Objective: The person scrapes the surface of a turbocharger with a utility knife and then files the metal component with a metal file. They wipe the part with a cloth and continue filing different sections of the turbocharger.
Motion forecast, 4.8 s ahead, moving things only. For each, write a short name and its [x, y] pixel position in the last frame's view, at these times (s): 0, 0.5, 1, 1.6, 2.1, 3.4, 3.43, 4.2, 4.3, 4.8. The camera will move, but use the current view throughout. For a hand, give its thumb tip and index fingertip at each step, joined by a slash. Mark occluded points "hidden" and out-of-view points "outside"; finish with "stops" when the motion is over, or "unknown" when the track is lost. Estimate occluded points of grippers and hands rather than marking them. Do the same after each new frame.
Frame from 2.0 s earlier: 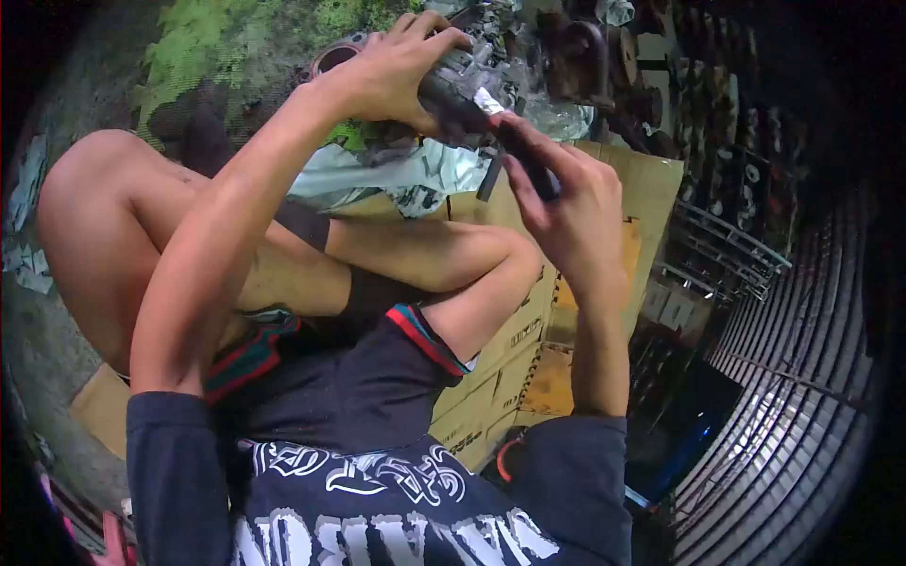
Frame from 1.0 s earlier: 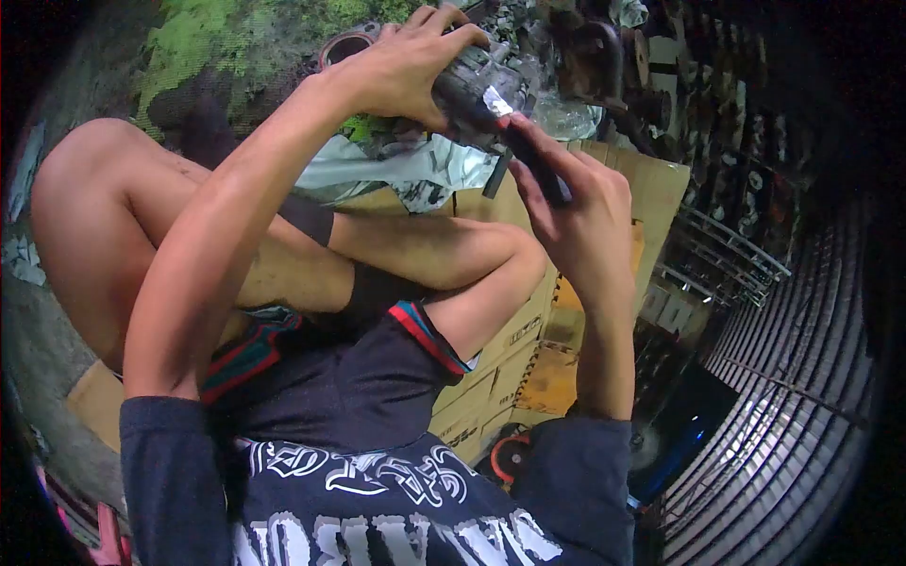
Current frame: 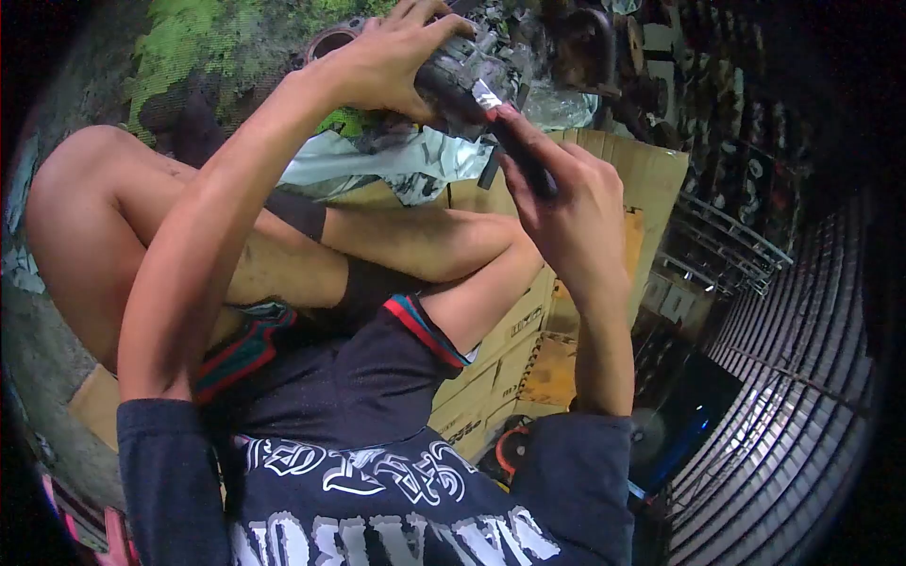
metal turbocharger: [453, 74] [451, 72] [451, 74] [455, 61] [450, 61] stops
red and black utility knife: [517, 143] [513, 142] [504, 127] [512, 137] [505, 118] [501, 132] [505, 137] [517, 147] stops
left hand: [423, 116]/[471, 29] [420, 113]/[465, 31] [423, 108]/[474, 20] [419, 91]/[466, 12] [411, 93]/[461, 17] [414, 89]/[462, 7] stops
right hand: [509, 157]/[505, 108] [506, 163]/[500, 111] [499, 146]/[495, 92] [507, 162]/[502, 103] [505, 143]/[494, 84] [495, 156]/[493, 100] [498, 160]/[498, 106] [506, 159]/[519, 119] stops

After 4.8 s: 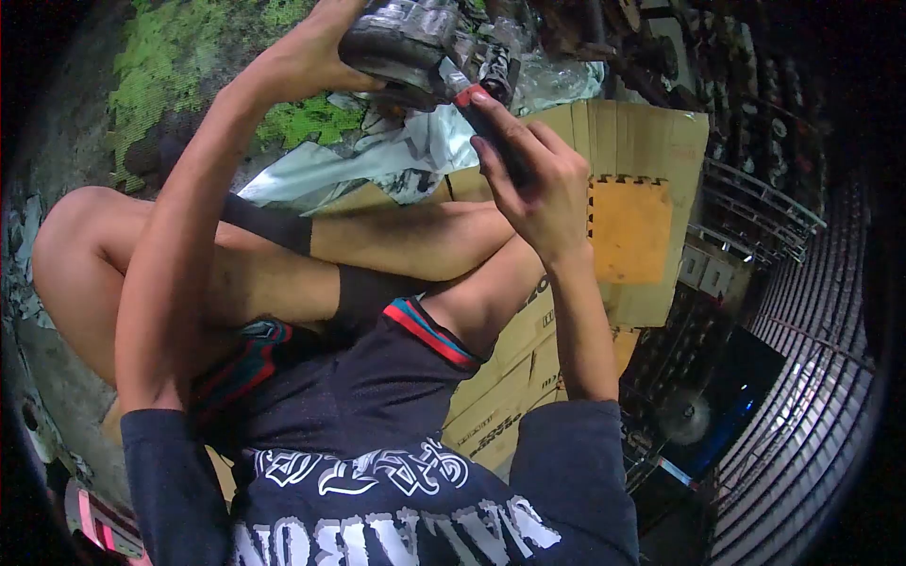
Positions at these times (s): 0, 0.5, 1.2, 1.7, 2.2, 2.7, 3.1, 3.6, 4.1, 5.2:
metal turbocharger: [401, 42] [400, 44] [400, 42] [394, 43] [392, 44] [397, 42] [397, 41] [403, 52] [401, 52] [407, 73]
red and black utility knife: [488, 123] [492, 115] [496, 120] [493, 117] [483, 108] [492, 122] [500, 123] [523, 119] [510, 123] [480, 168]
left hand: [373, 88]/outside [376, 85]/outside [365, 77]/outside [360, 74]/outside [361, 77]/outside [366, 82]/outside [362, 82]/outside [354, 86]/outside [350, 92]/[407, 3] [382, 134]/[400, 25]
right hand: [481, 145]/[483, 99] [488, 133]/[483, 84] [486, 141]/[498, 98] [484, 136]/[492, 90] [476, 137]/[485, 88] [482, 145]/[493, 99] [490, 142]/[497, 96] [515, 135]/[508, 91] [504, 144]/[503, 97] [478, 193]/[478, 143]

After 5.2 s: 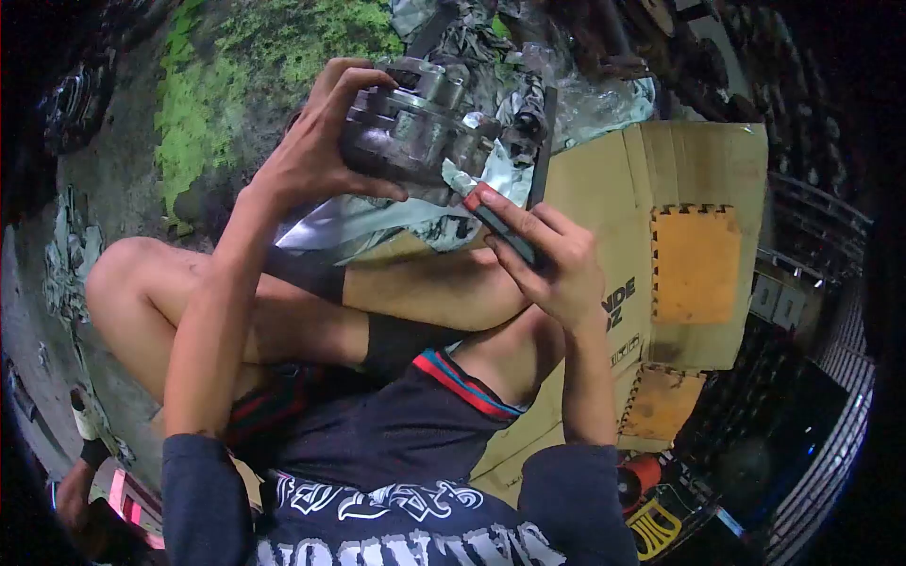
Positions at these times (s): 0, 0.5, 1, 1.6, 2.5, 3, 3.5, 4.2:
metal turbocharger: [408, 125] [405, 119] [403, 113] [397, 94] [400, 94] [393, 94] [405, 93] [403, 90]
red and black utility knife: [495, 219] [483, 226] [463, 235] [460, 190] [386, 160] [449, 162] [518, 189] [448, 194]
right hand: [498, 246]/[488, 193] [465, 246]/[476, 191] [437, 252]/[473, 204] [455, 219]/[459, 151] [398, 175]/[370, 138] [461, 180]/[431, 136] [540, 222]/[500, 158] [458, 220]/[439, 158]

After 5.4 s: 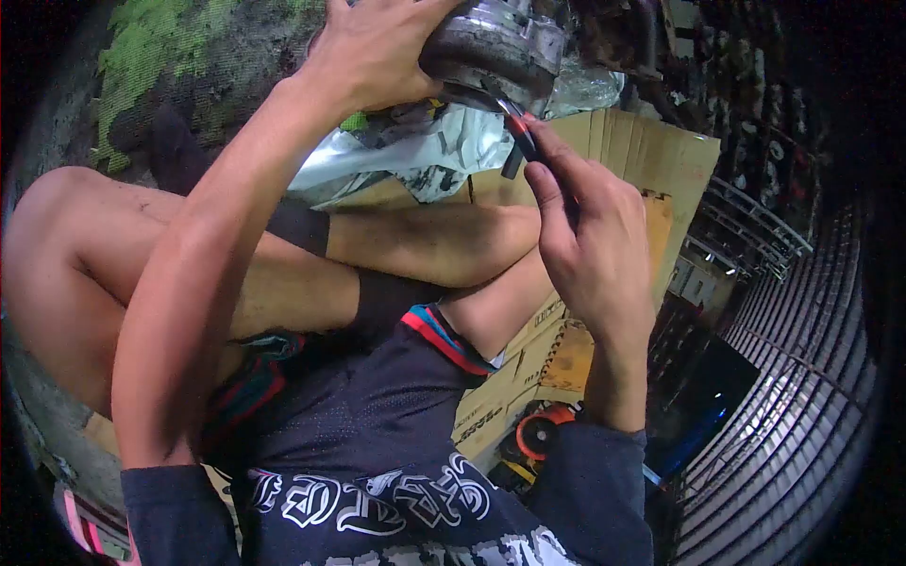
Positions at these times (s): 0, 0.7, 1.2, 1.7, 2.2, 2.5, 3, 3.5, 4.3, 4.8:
metal turbocharger: [488, 42] [493, 48] [496, 48] [476, 39] [486, 38] [472, 33] [480, 29] [479, 30] stops
red and black utility knife: [531, 153] [533, 143] [536, 147] [526, 140] [504, 152] [419, 190] [319, 160] stops
long flat metal file: [514, 160] [514, 160] [514, 160] [514, 160] [514, 160] [514, 160] [514, 160] [587, 110] [570, 114] [553, 109]
left hand: [428, 81]/outside [425, 86]/outside [425, 85]/outside [399, 83]/outside [410, 70]/outside [399, 69]/outside [411, 69]/outside [416, 64]/outside [416, 71]/outside [413, 73]/outside
right hand: [542, 169]/[536, 122] [546, 160]/[539, 117] [541, 160]/[538, 119] [533, 156]/[527, 112] [499, 179]/[518, 116] [417, 215]/[427, 184] [480, 135]/[481, 133] [543, 144]/[554, 140] [591, 143]/[591, 145] [576, 140]/[579, 140]

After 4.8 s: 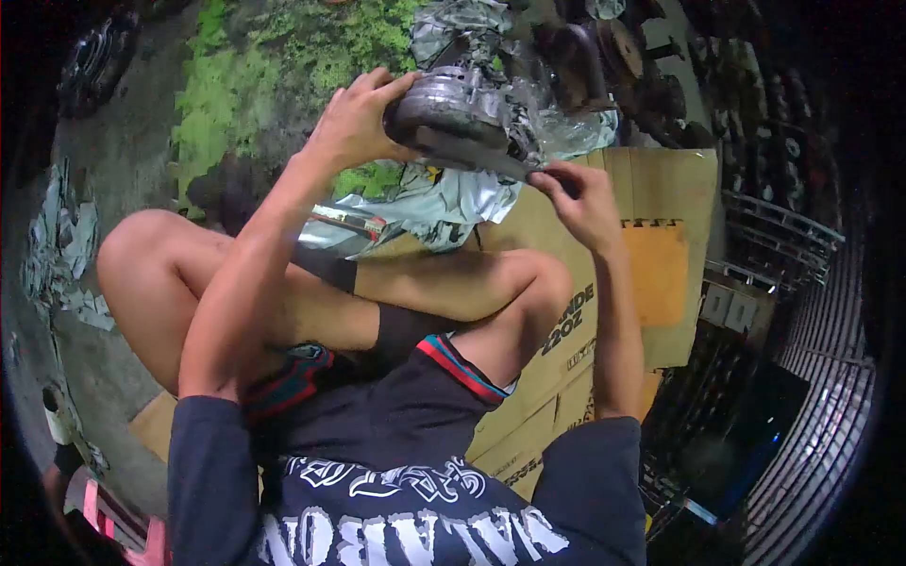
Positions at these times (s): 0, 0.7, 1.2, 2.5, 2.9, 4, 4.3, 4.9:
metal turbocharger: [447, 113] [457, 121] [460, 127] [438, 117] [428, 115] [439, 115] [448, 115] [442, 109]
long flat metal file: [488, 158] [508, 179] [503, 191] [576, 184] [546, 150] [587, 191] [570, 137] [562, 123]
left hand: [405, 150]/[415, 71] [408, 159]/[430, 81] [409, 158]/[436, 81] [394, 152]/[400, 72] [388, 144]/[394, 73] [394, 147]/[407, 63] [435, 157]/[446, 70] [432, 141]/[439, 71]
right hand: [535, 179]/[543, 179] [551, 196]/[554, 197] [542, 210]/[544, 211] [564, 233]/[569, 212] [469, 204]/[498, 160] [494, 228]/[514, 190] [460, 179]/[501, 139] [449, 165]/[494, 127]

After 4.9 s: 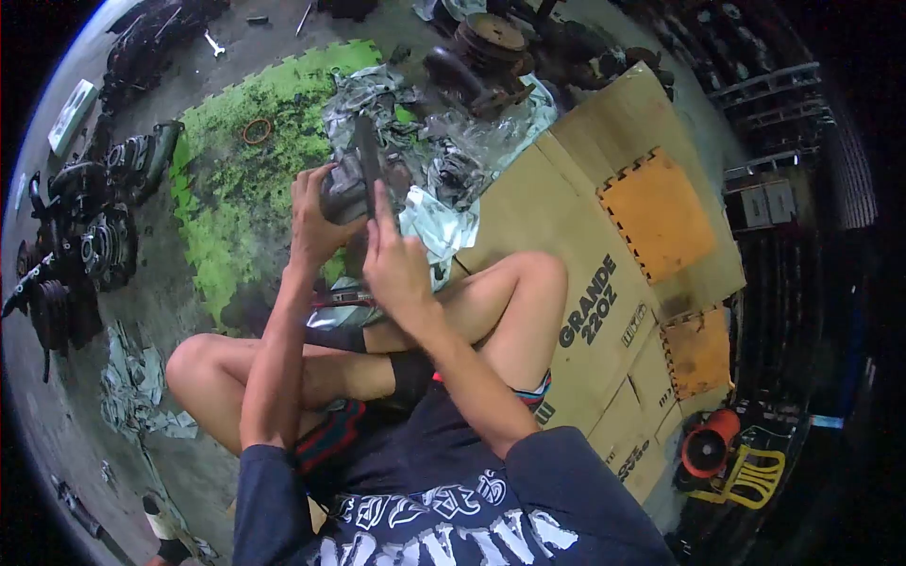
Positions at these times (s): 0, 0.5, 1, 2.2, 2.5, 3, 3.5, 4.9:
metal turbocharger: [354, 188] [351, 187] [350, 190] [362, 191] [363, 195] [333, 198] [356, 200] [384, 214]
long flat metal file: [371, 167] [370, 166] [369, 155] [470, 214] [442, 208] [424, 179] [421, 179] [440, 173]
left hand: [362, 214]/[334, 164] [360, 217]/[332, 168] [361, 216]/[335, 167] [358, 224]/[322, 165] [361, 226]/[324, 169] [320, 218]/[292, 175] [346, 228]/[320, 169] [376, 248]/[366, 185]
right hand: [371, 228]/[387, 182] [364, 225]/[385, 180] [368, 212]/[385, 165] [450, 221]/[468, 204] [444, 210]/[448, 204] [428, 209]/[422, 212] [428, 208]/[429, 203] [454, 210]/[450, 189]

